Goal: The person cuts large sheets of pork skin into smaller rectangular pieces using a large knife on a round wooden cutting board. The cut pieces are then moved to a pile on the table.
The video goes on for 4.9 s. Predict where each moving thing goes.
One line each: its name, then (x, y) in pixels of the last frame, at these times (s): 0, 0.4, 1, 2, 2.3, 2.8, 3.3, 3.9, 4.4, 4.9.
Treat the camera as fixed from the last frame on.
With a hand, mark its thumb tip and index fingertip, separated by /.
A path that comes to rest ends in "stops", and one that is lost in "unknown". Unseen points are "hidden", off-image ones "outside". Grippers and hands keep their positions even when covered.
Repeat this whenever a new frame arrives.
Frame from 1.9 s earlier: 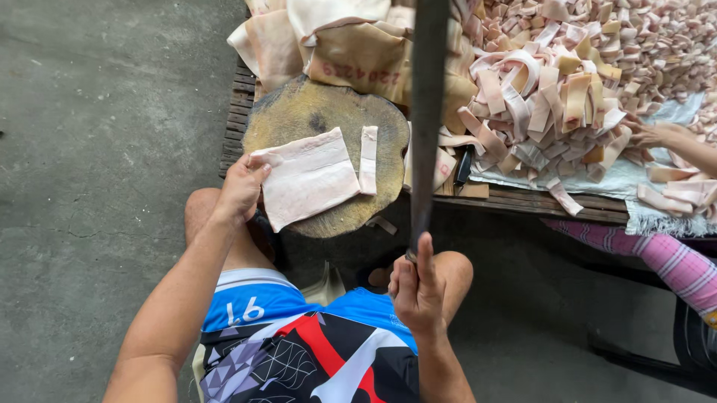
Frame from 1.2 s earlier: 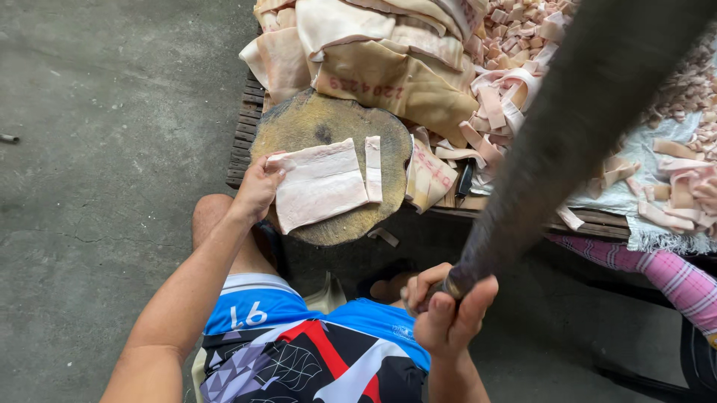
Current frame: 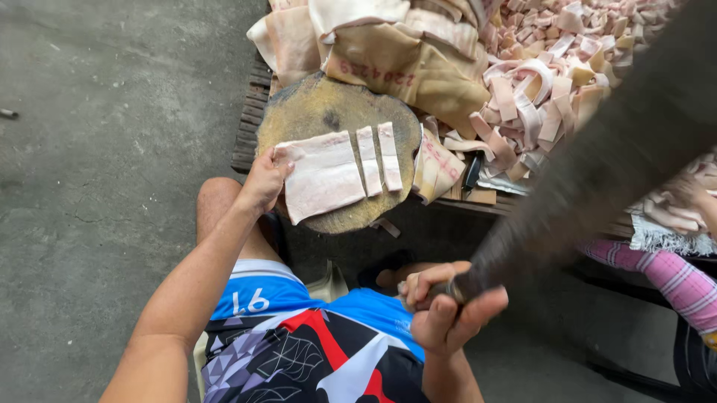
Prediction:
large knife: (594, 174) (356, 184) (349, 179) (371, 181) (350, 177) (332, 182) (356, 179) (530, 147) (352, 206) (489, 251)
pale rectangular pork skin piece: (320, 176) (303, 173) (317, 182) (323, 178) (323, 181) (315, 180) (322, 174) (322, 174) (319, 176) hidden
bunch of pork skin strips: (380, 158) (380, 158) (380, 158) (380, 158) (380, 158) (380, 158) (380, 158) (380, 158) (380, 158) (501, 198)
left hand: (293, 164)/(294, 153) (285, 168)/(284, 156) (298, 197)/(295, 190) (313, 193)/(315, 187) (310, 198)/(302, 182) (308, 198)/(300, 181) (297, 193)/(298, 188) (286, 188)/(289, 186) (315, 182)/(314, 167) (349, 202)/(406, 199)
right hand: (417, 289)/(438, 264) (367, 259)/(376, 233) (358, 262)/(369, 231) (371, 264)/(383, 235) (362, 264)/(371, 232) (356, 264)/(360, 238) (358, 264)/(368, 234) (386, 290)/(411, 264) (364, 273)/(368, 243) (458, 299)/(456, 294)

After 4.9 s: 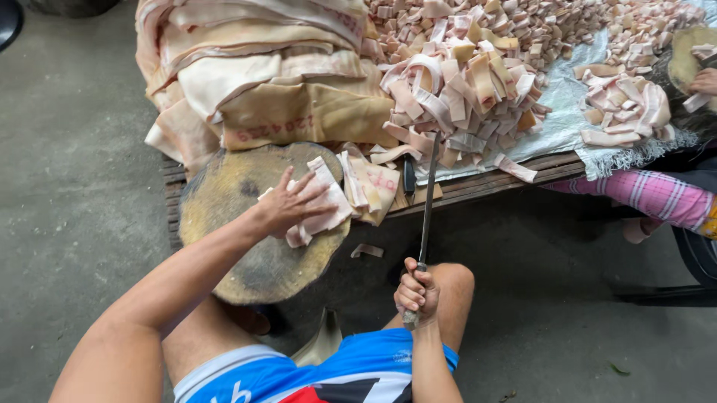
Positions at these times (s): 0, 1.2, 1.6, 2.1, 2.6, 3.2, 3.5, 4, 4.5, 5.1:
large knife: (427, 218) (417, 190) (417, 187) (411, 195) (415, 192) (314, 196) (274, 193) (443, 100) (313, 188) (277, 182)
short stamped pork skin sheet: (378, 188) (378, 188) (378, 188) (362, 181) (287, 189) (254, 228) (243, 230) (246, 230) (242, 234) (251, 227)
bunch of pork skin strips: (314, 204) (447, 80) (503, 38) hidden hidden hidden hidden hidden hidden hidden
left hand: (287, 230)/(336, 204) (410, 137)/(418, 119) (477, 83)/(474, 78) (371, 173)/(370, 171) (249, 192)/(247, 181) (225, 251)/(228, 241) (200, 230)/(202, 221) (199, 234)/(198, 223) (199, 229)/(200, 221) (211, 224)/(212, 214)
right hand: (419, 273)/(415, 269) (404, 242)/(400, 237) (406, 238)/(393, 231) (396, 241)/(391, 235) (395, 260)/(388, 251) (352, 269)/(354, 237) (319, 261)/(312, 233) (342, 274)/(343, 241) (340, 253)/(341, 225) (326, 262)/(323, 227)

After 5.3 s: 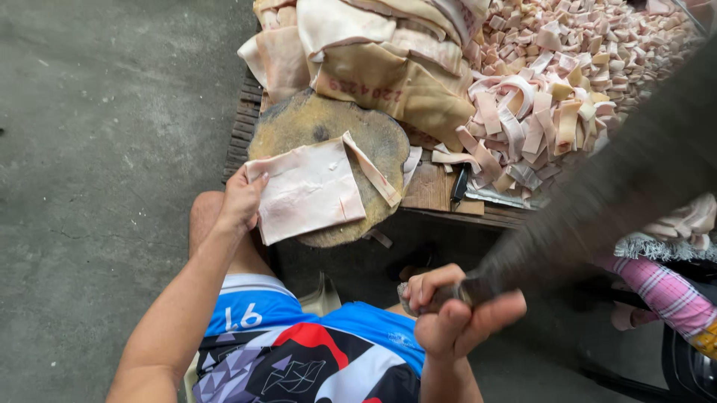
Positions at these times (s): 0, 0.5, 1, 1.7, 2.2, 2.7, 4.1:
large knife: (594, 201) (368, 172) (340, 178) (352, 184) (313, 183) (325, 190) (323, 188)
left hand: (269, 173)/(273, 161) (276, 173)/(280, 165) (282, 170)/(284, 161) (284, 171)/(285, 161) (265, 179)/(265, 170) (269, 183)/(269, 175) (284, 166)/(285, 165)
right hand: (411, 271)/(437, 240) (374, 245)/(381, 220) (352, 252)/(360, 221) (363, 255)/(369, 227) (331, 257)/(336, 227) (336, 268)/(344, 240) (337, 266)/(342, 238)

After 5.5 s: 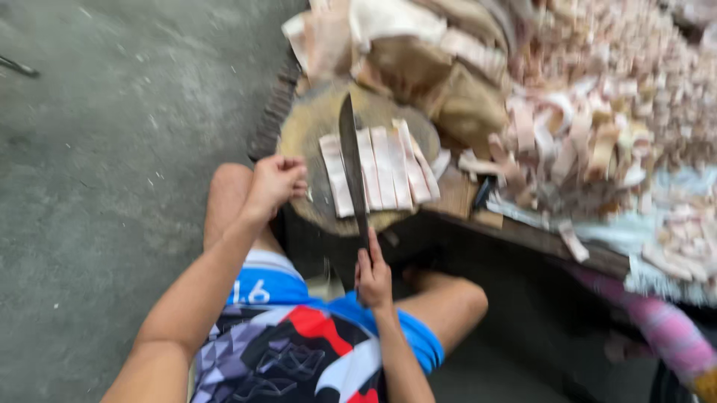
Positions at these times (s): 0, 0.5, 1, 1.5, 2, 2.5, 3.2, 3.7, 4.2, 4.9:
large knife: (356, 185) (346, 186) (336, 182) (441, 224) (469, 215) (480, 212) (546, 261) (507, 217) (495, 228) (402, 181)
short stamped pork skin sheet: (335, 176) (336, 172) (334, 215) hidden hidden hidden hidden hidden hidden hidden
long stamped pork skin sheet: (437, 90) (437, 90) (437, 90) (437, 90) (437, 90) (437, 90) (437, 90) (430, 89) (394, 147) (356, 176)
bunch of pork skin strips: (394, 168) (394, 168) (394, 168) (392, 181) (372, 177) (362, 182) (626, 153) (626, 153) (626, 153) hidden
left hand: (306, 169)/(304, 164) (335, 163)/(330, 153) (333, 219)/(335, 222) (394, 208)/(424, 188) (326, 202)/(401, 194) (365, 192)/(383, 187) (616, 135)/(607, 137) (396, 71)/(406, 54) (351, 165)/(352, 162) (304, 163)/(275, 133)
right hand: (359, 256)/(369, 230) (350, 265)/(362, 236) (335, 267)/(351, 241) (408, 282)/(408, 251) (429, 275)/(436, 246) (443, 285)/(452, 260) (472, 296)/(487, 280) (447, 273)/(454, 261) (437, 275)/(441, 260) (376, 252)/(404, 230)

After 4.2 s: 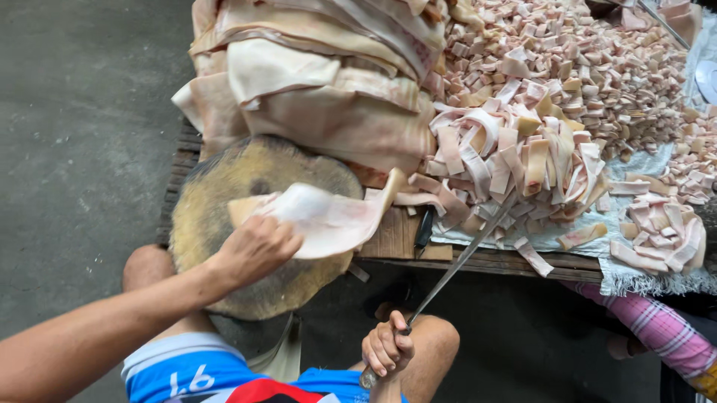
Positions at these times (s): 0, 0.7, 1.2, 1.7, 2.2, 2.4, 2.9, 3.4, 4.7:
large knife: (448, 278) (343, 242) (440, 267) (327, 243) (301, 252) (367, 242) (320, 244) (293, 254) (269, 259)
long stamped pork skin sheet: (322, 216) (294, 245) (302, 246) (293, 247) (262, 253) (260, 249) (252, 245) (255, 258) (249, 247)
left hand: (281, 242)/(281, 240) (237, 242)/(197, 220) (227, 240)/(218, 223) (209, 237)/(212, 224) (203, 227)/(209, 219) (198, 229)/(203, 217) (199, 230)/(200, 219) (205, 230)/(206, 219) (211, 227)/(209, 217)
right hand: (396, 342)/(395, 326) (330, 324)/(356, 294) (368, 400)/(411, 381) (328, 319)/(341, 288) (307, 332)/(319, 299) (335, 386)/(363, 363) (323, 332)/(335, 301) (303, 334)/(314, 298) (285, 342)/(294, 309)

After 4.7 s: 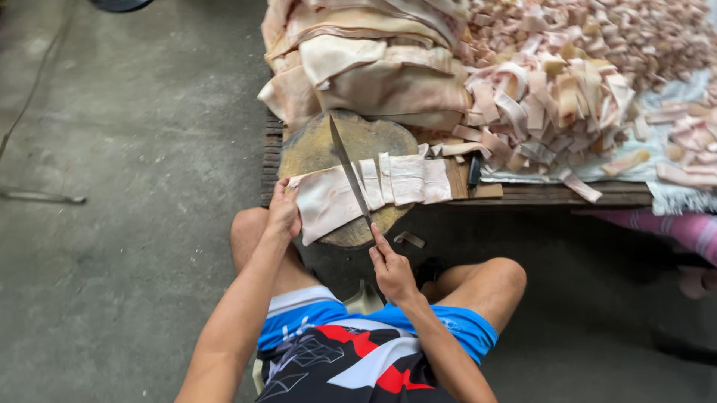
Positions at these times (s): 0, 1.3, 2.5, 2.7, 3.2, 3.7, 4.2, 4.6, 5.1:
large knife: (354, 185) (343, 191) (328, 194) (368, 137) (338, 192) (316, 203) (329, 181) (380, 198) (470, 218)
long stamped pork skin sheet: (327, 199) (328, 206) (324, 209) (325, 201) (316, 201) (316, 211) (320, 199) (322, 202) hidden
bunch of pork skin strips: (376, 181) (376, 181) (376, 181) (376, 181) (376, 181) (376, 181) (376, 181) (376, 181) (374, 198)
left hand: (298, 185)/(295, 178) (297, 188)/(297, 183) (294, 188)/(296, 191) (294, 187)/(298, 189) (291, 188)/(295, 189) (293, 191)/(294, 194) (273, 194)/(278, 191) (318, 195)/(310, 179) (402, 203)/(407, 183)
right hand: (372, 251)/(376, 223) (360, 258)/(365, 229) (349, 264)/(351, 235) (382, 269)/(395, 235) (359, 260)/(363, 233) (341, 267)/(342, 238) (353, 257)/(358, 233) (381, 255)/(384, 241) (458, 269)/(448, 259)

